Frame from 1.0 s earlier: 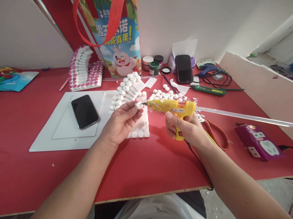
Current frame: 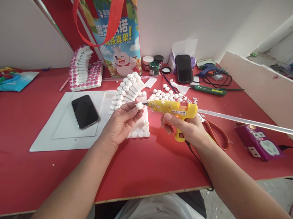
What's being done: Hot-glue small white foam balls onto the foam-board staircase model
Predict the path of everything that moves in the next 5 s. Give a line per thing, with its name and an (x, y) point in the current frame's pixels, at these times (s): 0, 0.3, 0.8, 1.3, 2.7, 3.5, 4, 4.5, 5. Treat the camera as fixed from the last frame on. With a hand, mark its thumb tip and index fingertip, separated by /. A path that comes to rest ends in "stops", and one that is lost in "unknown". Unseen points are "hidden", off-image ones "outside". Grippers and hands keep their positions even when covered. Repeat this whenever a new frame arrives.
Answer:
yellow hot glue gun: (177, 110) (178, 110) (177, 109) (177, 110) (182, 104) stops
small white foam ball: (140, 106) (140, 106) (141, 106) (140, 106) (140, 127) (140, 129) stops
left hand: (140, 108)/(136, 103) (140, 109)/(137, 103) (140, 109)/(138, 103) (140, 108)/(137, 102) (137, 126)/(141, 126) (137, 125)/(140, 130) (140, 125)/(141, 130) (138, 124)/(138, 130) (140, 126)/(140, 132)
right hand: (164, 114)/(166, 124) (167, 111)/(170, 126) (165, 111)/(168, 123) (164, 111)/(170, 127) (174, 103)/(174, 117) (173, 103)/(173, 117) (172, 103)/(172, 115) (173, 102)/(174, 116) (172, 103)/(170, 111)

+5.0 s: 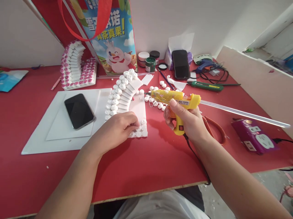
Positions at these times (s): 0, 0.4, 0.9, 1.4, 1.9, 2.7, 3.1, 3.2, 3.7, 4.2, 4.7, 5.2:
yellow hot glue gun: (179, 100) (193, 91) (195, 89) (193, 91) (174, 102) (173, 105) (171, 106) (171, 106) (171, 106) (171, 106) (176, 102) (179, 100)
small white foam ball: hidden hidden hidden (149, 105) (133, 102) (134, 103) (134, 104) (134, 104) (134, 104) (133, 103) (134, 104) (131, 115)
left hand: (136, 124)/(137, 130) (137, 121)/(136, 126) (153, 106)/(154, 107) (150, 107)/(149, 104) (134, 104)/(133, 98) (136, 104)/(133, 100) (137, 104)/(134, 100) (136, 104)/(134, 100) (137, 104)/(133, 100) (136, 104)/(132, 100) (137, 107)/(133, 100) (133, 118)/(136, 114)
right hand: (169, 99)/(167, 107) (184, 88)/(181, 99) (188, 86)/(185, 103) (186, 88)/(182, 103) (166, 102)/(167, 116) (163, 108)/(166, 122) (160, 109)/(166, 124) (160, 108)/(166, 124) (159, 108)/(167, 124) (159, 108)/(168, 125) (166, 104)/(171, 122) (170, 100)/(173, 118)

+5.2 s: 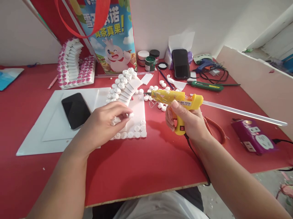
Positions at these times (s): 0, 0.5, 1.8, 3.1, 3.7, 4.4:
small white foam ball: (131, 115) (131, 128) stops
left hand: (133, 118)/(136, 114) (126, 127)/(134, 132) (130, 123)/(130, 126) (130, 126)/(129, 131) (126, 118)/(129, 119) (131, 125)/(131, 131)

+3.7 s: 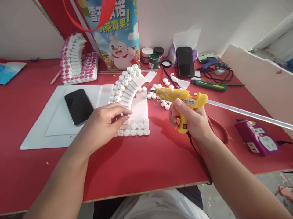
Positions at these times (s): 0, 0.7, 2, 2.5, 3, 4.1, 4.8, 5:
yellow hot glue gun: (184, 98) (184, 98) (206, 87) (207, 87) (191, 98) (178, 105) stops
small white foam ball: hidden hidden hidden (157, 101) (138, 97) (139, 100) stops
left hand: (130, 115)/(132, 116) (135, 123)/(134, 128) (148, 96)/(150, 97) (155, 102)/(157, 102) (140, 100)/(138, 93) (138, 102)/(137, 96) stops
right hand: (174, 98)/(177, 116) (174, 99)/(176, 117) (199, 84)/(191, 99) (198, 84)/(193, 105) (183, 98)/(175, 108) (167, 108)/(174, 123) (166, 107)/(172, 121) (166, 107)/(161, 111)

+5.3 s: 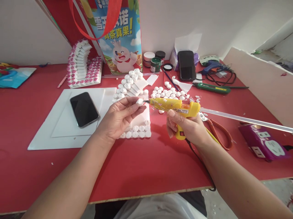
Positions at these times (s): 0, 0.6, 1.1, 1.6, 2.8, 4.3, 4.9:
yellow hot glue gun: (179, 108) (177, 109) (193, 98) (194, 98) (190, 99) stops
small white foam ball: (140, 102) (140, 101) (147, 113) hidden (142, 123) hidden (141, 124)
left hand: (142, 106)/(138, 99) (144, 104)/(138, 98) (147, 114)/(148, 115) (146, 117)/(149, 121) (141, 123)/(147, 126) (139, 120)/(139, 126) (136, 117)/(148, 119)
right hand: (166, 110)/(159, 111) (166, 111)/(174, 127) (182, 96)/(182, 115) (184, 96)/(182, 114) (179, 96)/(182, 115) (180, 97)/(181, 116) (181, 95)/(180, 112)

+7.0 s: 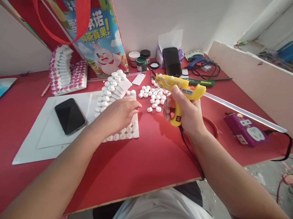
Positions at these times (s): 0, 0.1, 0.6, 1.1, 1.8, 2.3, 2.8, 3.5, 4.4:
yellow hot glue gun: (181, 88) (182, 87) (183, 87) (181, 88) (171, 93) (171, 93) (165, 100) (159, 106) (159, 105)
small white foam ball: (150, 109) (150, 109) (150, 109) (136, 100) (127, 109) (120, 105) (120, 102) (122, 104) (123, 104)
left hand: (136, 108)/(140, 112) (137, 107)/(142, 108) (149, 112)/(149, 108) (139, 99)/(139, 101) (132, 114)/(132, 99) (128, 106)/(126, 100) (123, 104)/(120, 98) (126, 106)/(124, 100) (126, 106)/(124, 99)
right hand: (171, 84)/(173, 106) (171, 84)/(172, 106) (173, 84)/(173, 107) (170, 86)/(170, 107) (160, 91)/(163, 109) (160, 92)/(164, 111) (155, 103)/(155, 117) (146, 110)/(155, 125) (146, 109)/(153, 120)

